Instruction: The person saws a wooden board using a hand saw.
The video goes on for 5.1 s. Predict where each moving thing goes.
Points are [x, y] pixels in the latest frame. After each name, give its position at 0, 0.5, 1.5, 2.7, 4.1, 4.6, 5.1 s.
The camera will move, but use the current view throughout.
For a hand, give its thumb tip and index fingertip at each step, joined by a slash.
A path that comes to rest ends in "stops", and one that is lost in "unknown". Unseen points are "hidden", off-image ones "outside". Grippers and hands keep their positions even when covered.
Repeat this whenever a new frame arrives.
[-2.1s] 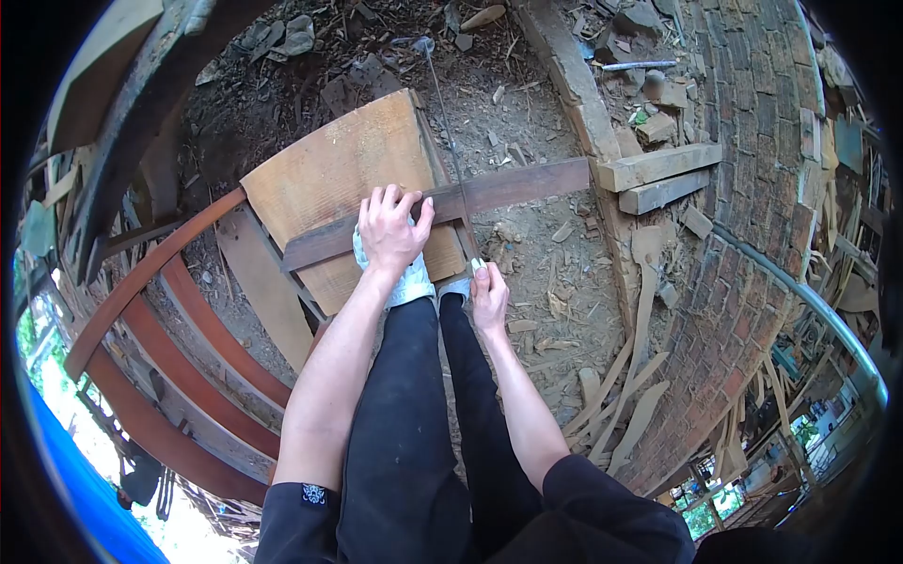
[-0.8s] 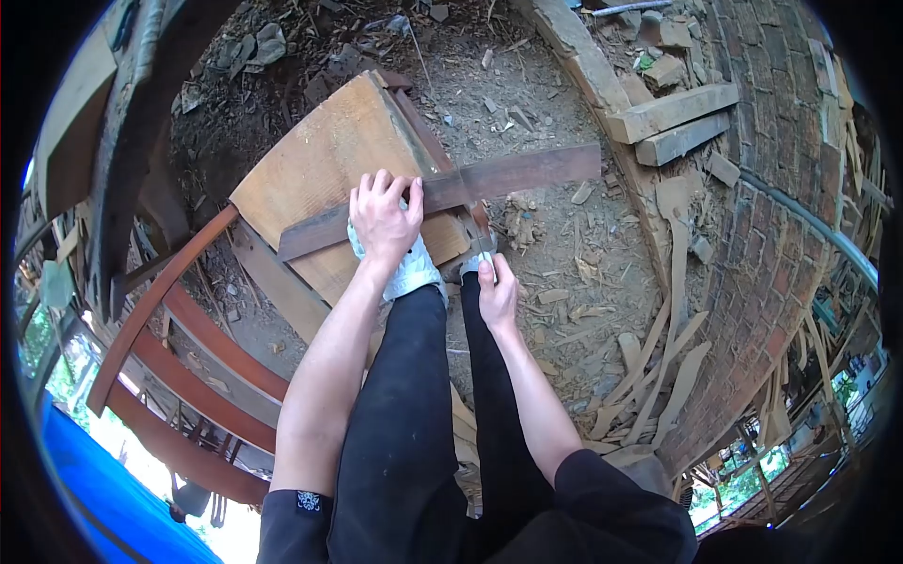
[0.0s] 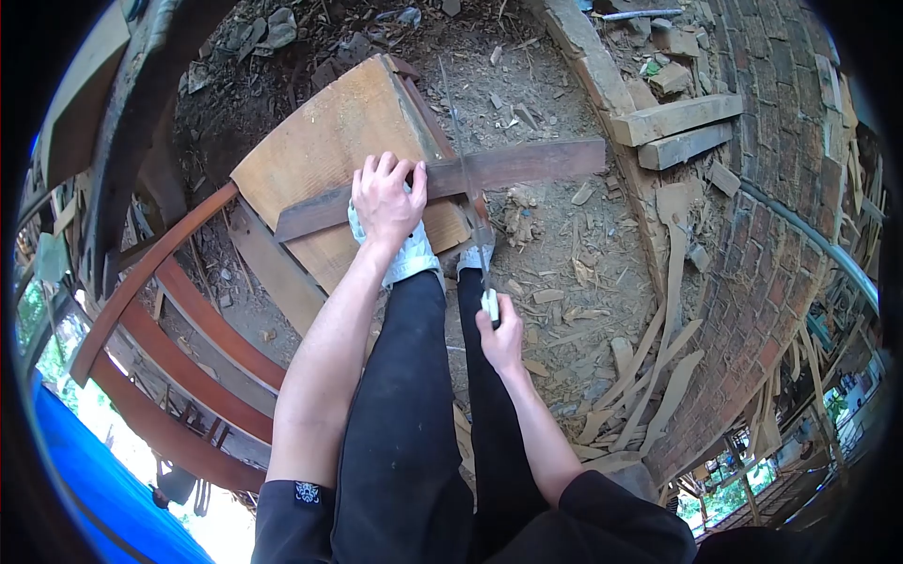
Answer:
hand saw with white and black handle: [474, 226] [475, 237] [473, 213] [469, 176] [481, 238] [474, 195] [480, 216]
right hand: [482, 302]/[489, 301] [481, 312]/[486, 311] [485, 280]/[485, 271] [479, 245]/[474, 252] [488, 311]/[488, 313] [486, 265]/[490, 279] [494, 293]/[493, 312]

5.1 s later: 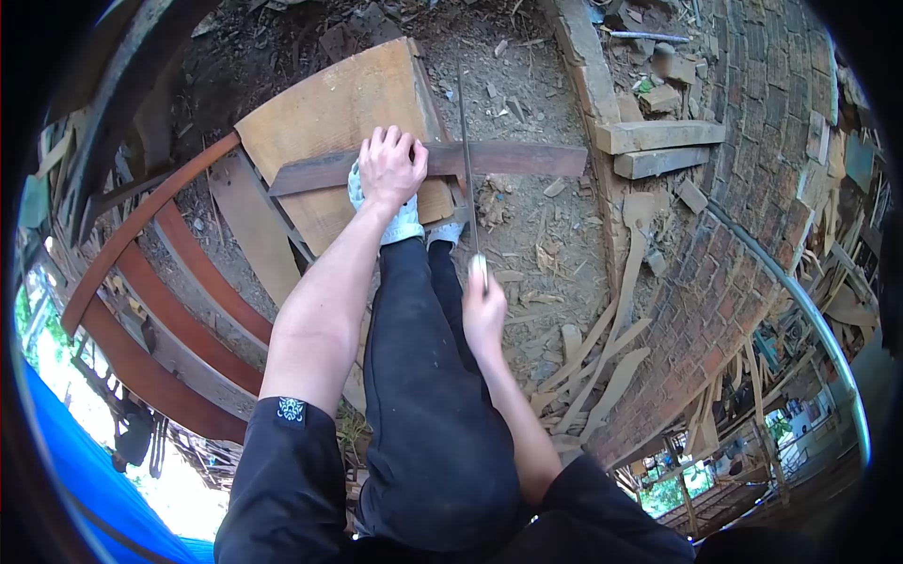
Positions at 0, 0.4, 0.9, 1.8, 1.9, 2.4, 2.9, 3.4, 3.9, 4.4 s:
hand saw with white and black handle: [470, 197] [467, 174] [468, 191] [473, 175] [466, 157] [470, 155] [469, 148] [466, 136] [476, 270] [473, 278]
right hand: [474, 265]/[469, 282] [473, 243]/[468, 259] [463, 257]/[472, 266] [479, 249]/[480, 264] [466, 203]/[469, 228] [470, 208]/[468, 230] [467, 197]/[468, 223] [466, 184]/[463, 214] [477, 361]/[478, 366] [472, 353]/[474, 358]

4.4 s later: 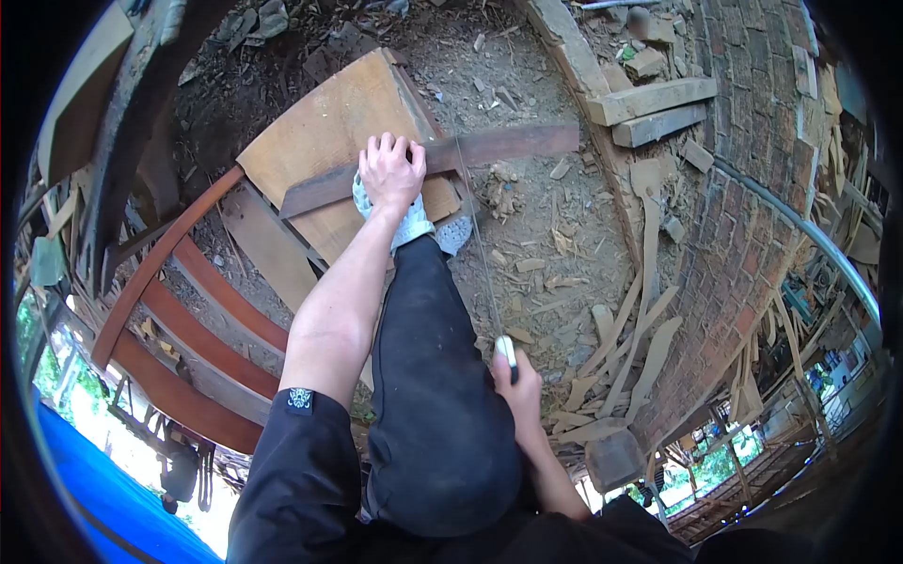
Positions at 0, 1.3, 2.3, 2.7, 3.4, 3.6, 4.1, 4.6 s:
hand saw with white and black handle: [485, 265] [464, 171] [480, 224] [484, 268] [475, 213] [473, 209] [480, 249] [467, 168]
right hand: [495, 338]/[498, 344] [474, 232]/[478, 245] [488, 292]/[494, 303] [492, 356]/[496, 358] [482, 280]/[484, 287] [477, 281]/[480, 292] [483, 318]/[489, 328] [461, 209]/[468, 237]

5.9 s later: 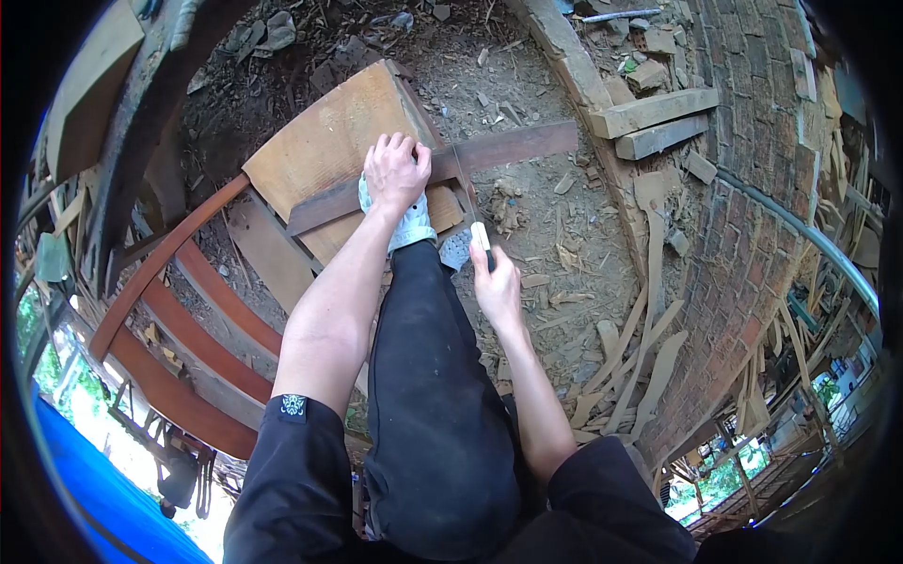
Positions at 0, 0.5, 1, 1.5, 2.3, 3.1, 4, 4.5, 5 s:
hand saw with white and black handle: [467, 189] [465, 185] [462, 167] [460, 163] [488, 277] [455, 159] [467, 187] [461, 169] [466, 188]
right hand: [475, 246]/[481, 257] [471, 236]/[480, 248] [465, 209]/[472, 226] [464, 204]/[471, 226] [508, 370]/[510, 372] [472, 213]/[478, 234] [481, 249]/[487, 260] [475, 223]/[483, 240] [472, 248]/[479, 256]

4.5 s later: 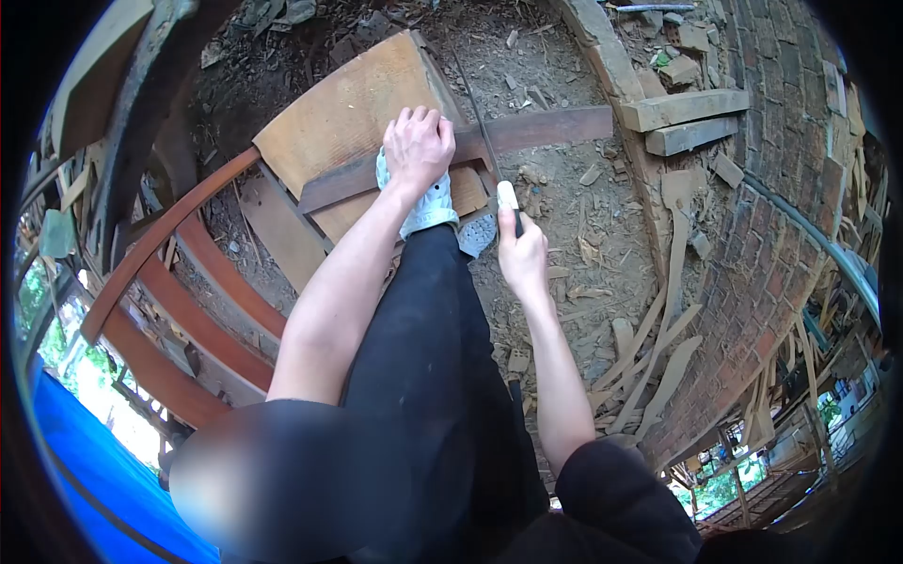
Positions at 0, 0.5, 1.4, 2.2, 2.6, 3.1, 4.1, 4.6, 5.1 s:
hand saw with white and black handle: [490, 149] [494, 170] [512, 256] [507, 210] [494, 163] [493, 171] [484, 143] [514, 252] [481, 150]
right hand: [502, 209]/[508, 228] [498, 236]/[504, 244] [514, 338]/[520, 332] [521, 301]/[521, 305] [509, 230]/[512, 255] [507, 240]/[511, 265] [487, 185]/[494, 215] [512, 312]/[514, 311] [492, 199]/[495, 228]

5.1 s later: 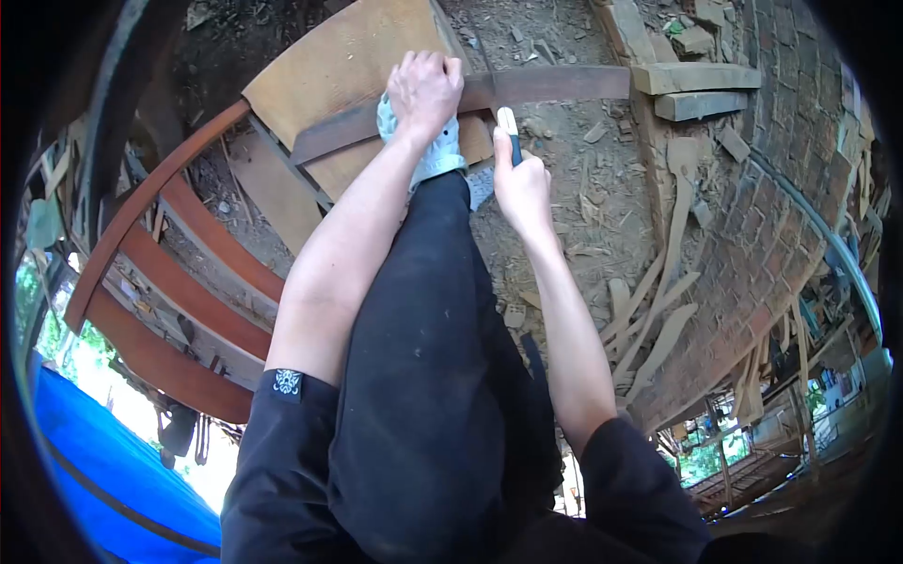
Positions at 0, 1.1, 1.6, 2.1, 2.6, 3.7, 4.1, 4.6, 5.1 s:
hand saw with white and black handle: [495, 96] [511, 141] [518, 172] [503, 117] [513, 148] [530, 213] [522, 185] [530, 211] [525, 179]
left hand: [450, 58]/[441, 68] [458, 74]/[455, 68] [448, 69]/[441, 72] stops
right hand: [506, 148]/[506, 179] [520, 203]/[521, 234] [533, 270]/[529, 284] [517, 197]/[520, 218] [526, 240]/[532, 251] [542, 327]/[541, 332] [533, 288]/[534, 291] [542, 326]/[539, 317] [546, 288]/[543, 301]

